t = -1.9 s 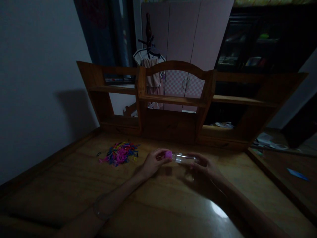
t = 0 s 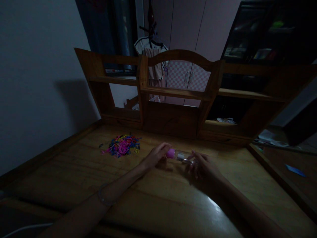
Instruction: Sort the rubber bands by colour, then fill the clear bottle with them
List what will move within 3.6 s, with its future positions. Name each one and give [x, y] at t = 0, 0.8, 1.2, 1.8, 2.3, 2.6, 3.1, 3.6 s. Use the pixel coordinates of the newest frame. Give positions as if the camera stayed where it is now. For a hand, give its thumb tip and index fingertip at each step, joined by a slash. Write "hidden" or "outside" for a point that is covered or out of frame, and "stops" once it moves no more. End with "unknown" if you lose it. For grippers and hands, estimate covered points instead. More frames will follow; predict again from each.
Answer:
left hand: [172, 150]/[173, 148] [174, 157]/[173, 143] [174, 154]/[174, 156] [176, 162]/[177, 160] [178, 162]/[177, 153] stops
right hand: [194, 152]/[188, 159] [196, 150]/[191, 157] [194, 152]/[190, 157] [193, 156]/[192, 156] stops

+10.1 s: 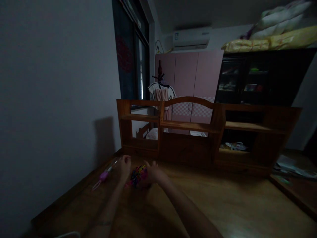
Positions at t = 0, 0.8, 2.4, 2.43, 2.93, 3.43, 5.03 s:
pile of coloured rubber bands: [139, 177] [144, 177] stops
right hand: [141, 191]/[146, 162] [144, 167]/[143, 162] [147, 164]/[139, 163] [147, 164]/[139, 163] [145, 169]/[139, 165] [148, 169]/[138, 166] [144, 166]/[138, 166]

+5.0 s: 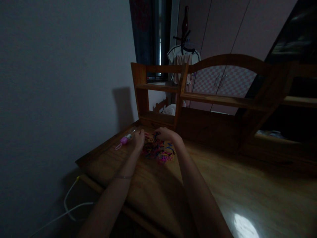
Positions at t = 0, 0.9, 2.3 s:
left hand: [143, 130]/[148, 135] [140, 129]/[146, 133] [152, 129]/[155, 132]
right hand: [159, 138]/[153, 137] [151, 154]/[148, 145] [159, 140]/[159, 138]

